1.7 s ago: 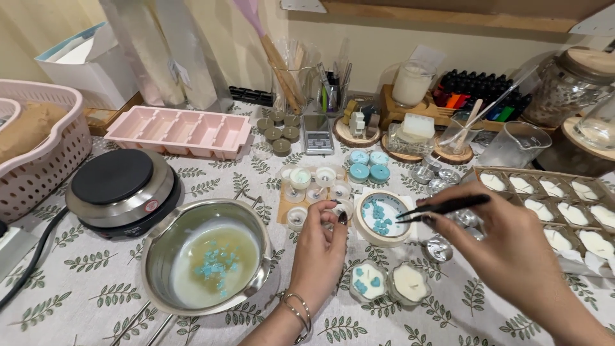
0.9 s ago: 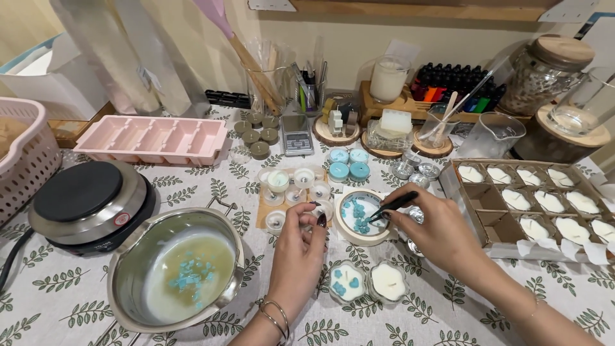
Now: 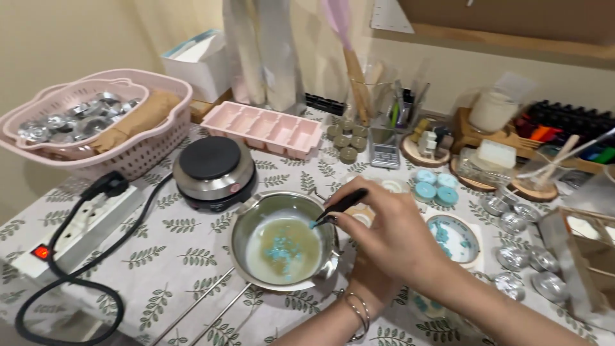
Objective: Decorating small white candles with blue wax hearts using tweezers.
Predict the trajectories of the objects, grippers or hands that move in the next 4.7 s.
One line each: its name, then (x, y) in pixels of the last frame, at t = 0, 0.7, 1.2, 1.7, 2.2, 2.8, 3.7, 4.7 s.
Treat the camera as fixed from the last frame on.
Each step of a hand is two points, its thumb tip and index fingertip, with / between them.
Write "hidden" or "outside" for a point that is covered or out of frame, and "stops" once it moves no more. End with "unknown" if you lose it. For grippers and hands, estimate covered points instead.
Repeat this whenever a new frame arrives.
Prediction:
black tweezers: (339, 207) (359, 181) (503, 229) (462, 220) (472, 216) (463, 226) (460, 224) (468, 228)
small blue wax piece: (312, 224) (326, 203) (461, 238) hidden hidden hidden hidden hidden
right hand: (338, 217)/(338, 203) (358, 191)/(360, 179) (497, 237)/(499, 224) (459, 229)/(456, 215) (463, 227)/(462, 218) (452, 234)/(451, 221) (456, 229)/(452, 217) (462, 238)/(456, 226)

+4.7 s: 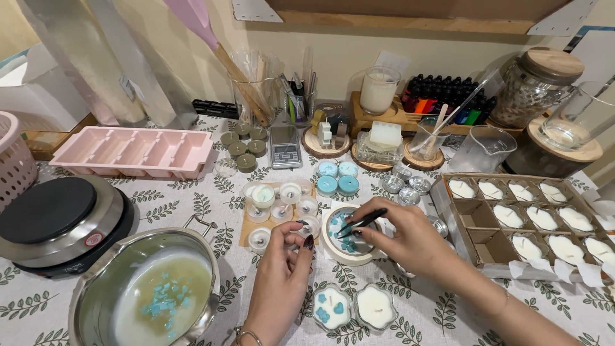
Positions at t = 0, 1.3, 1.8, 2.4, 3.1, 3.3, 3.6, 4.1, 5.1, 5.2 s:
black tweezers: (362, 221) (356, 225) (356, 225) (357, 225) (367, 198) (315, 205) (162, 282) (154, 289) (346, 241) (364, 261)
tiny blue wax heart: hidden hidden hidden hidden (331, 218) (274, 233) (135, 318) (145, 322) (311, 264) (325, 288)
left hand: (307, 250)/(300, 226) (307, 249)/(300, 226) (307, 249)/(299, 227) (307, 249)/(299, 227) (307, 248)/(299, 231) (304, 252)/(296, 232) (309, 252)/(301, 241) (316, 265)/(307, 241) (303, 258)/(296, 239) (304, 257)/(296, 236)
right hand: (358, 233)/(352, 221) (351, 237)/(349, 224) (352, 238)/(346, 225) (352, 238)/(345, 224) (361, 216)/(355, 199) (312, 225)/(304, 201) (170, 299)/(154, 279) (162, 304)/(146, 289) (327, 266)/(325, 238) (364, 281)/(362, 256)

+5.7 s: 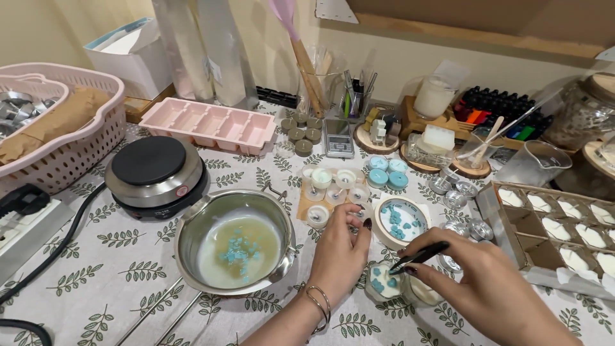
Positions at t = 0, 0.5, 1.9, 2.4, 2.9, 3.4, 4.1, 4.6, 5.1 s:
black tweezers: (419, 257) (413, 257) (471, 308) (444, 335) (544, 301) (600, 279) outside outside (612, 293)
white candle in flower-shaped glass: (384, 282) (384, 282) (378, 306) (373, 328) (397, 339) (503, 329) (492, 323) (491, 305) (491, 305)
white candle in flower-shaped glass: (423, 290) (423, 290) (423, 290) (423, 290) (423, 290) (423, 290) (423, 290) (423, 290) (423, 303)
left hand: (367, 230)/(357, 212) (366, 229)/(357, 211) (391, 339)/(367, 257) outside/(358, 277) outside/(382, 284) outside/(516, 289) outside/(521, 278) outside/(490, 259) (457, 345)/(414, 263)
right hand: (416, 276)/(411, 262) (408, 275)/(404, 259) (472, 325)/(468, 305) outside/(438, 328) (527, 316)/(528, 296) outside/(608, 265) outside outside outside/(601, 287)

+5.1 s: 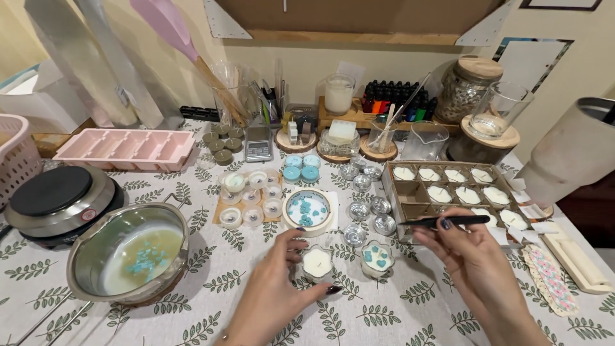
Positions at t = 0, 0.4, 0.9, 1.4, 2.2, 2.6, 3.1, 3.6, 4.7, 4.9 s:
black tweezers: (445, 222) (403, 209) (333, 190) (323, 191) (141, 216) (144, 222) (144, 224) (161, 203) (303, 237) (319, 229)
white candle in flower-shaped glass: (316, 263) (299, 258) (309, 267) (311, 266) (318, 260) (316, 266) (316, 268) (320, 259) (311, 266) (312, 265)
blue wax heart: hidden hidden hidden (314, 208) (167, 238) (168, 242) (171, 245) (177, 226) (299, 259) (297, 254)
left hand: (328, 288)/(297, 229) (308, 275)/(285, 232) (307, 281)/(289, 238) (308, 277)/(289, 234) (300, 284)/(285, 238) (306, 281)/(289, 241) (305, 282)/(288, 236) (303, 283)/(288, 243) (298, 286)/(286, 252) (296, 286)/(286, 251)
right hand: (446, 223)/(439, 219) (406, 212)/(399, 206) (331, 200)/(327, 191) (319, 201)/(318, 193) (143, 230)/(136, 217) (146, 235)/(141, 218) (147, 237)/(142, 222) (158, 221)/(159, 205) (295, 254)/(296, 235) (314, 245)/(313, 226)

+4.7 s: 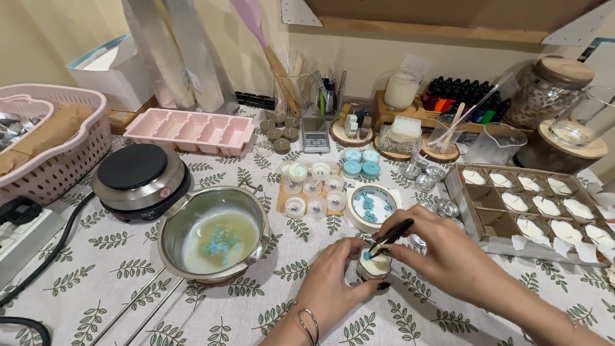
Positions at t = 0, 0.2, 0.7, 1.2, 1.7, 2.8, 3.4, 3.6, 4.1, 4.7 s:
black tweezers: (390, 236) (404, 229) (406, 189) (404, 187) (398, 181) (380, 185) (375, 182) (380, 170) (239, 200) (235, 216)
blue wax flower: hidden hidden hidden hidden hidden hidden (367, 199) (364, 188) (233, 224) (233, 238)
left hand: (379, 284)/(362, 248) (377, 284)/(362, 248) (376, 278)/(359, 243) (374, 273)/(359, 234) (374, 274)/(359, 235) (376, 273)/(359, 236) (375, 273)/(359, 235) (375, 274)/(358, 235) (374, 277)/(356, 242) (375, 285)/(351, 234)
right hand: (382, 253)/(380, 233) (400, 245)/(395, 225) (399, 200)/(398, 193) (400, 198)/(397, 188) (392, 193)/(389, 185) (378, 196)/(375, 186) (374, 193)/(367, 181) (375, 183)/(370, 172) (242, 215)/(236, 200) (239, 232)/(232, 215)

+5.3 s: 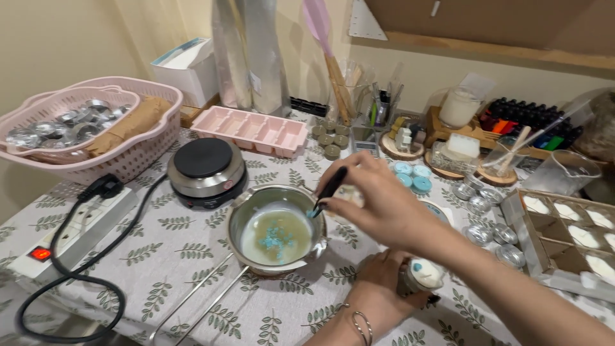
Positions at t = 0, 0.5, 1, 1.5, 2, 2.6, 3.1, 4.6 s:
black tweezers: (329, 190) (474, 251) (459, 256) (455, 256) (457, 258) (457, 257) (460, 257) (450, 208)
blue wax flower: (311, 214) (435, 266) (426, 268) (423, 270) (423, 270) (422, 269) (422, 269) (423, 263)
right hand: (327, 208)/(325, 195) (471, 270)/(469, 251) (453, 274)/(450, 254) (448, 273)/(446, 252) (452, 276)/(450, 254) (450, 275)/(445, 256) (451, 272)/(449, 253) (442, 218)/(439, 210)

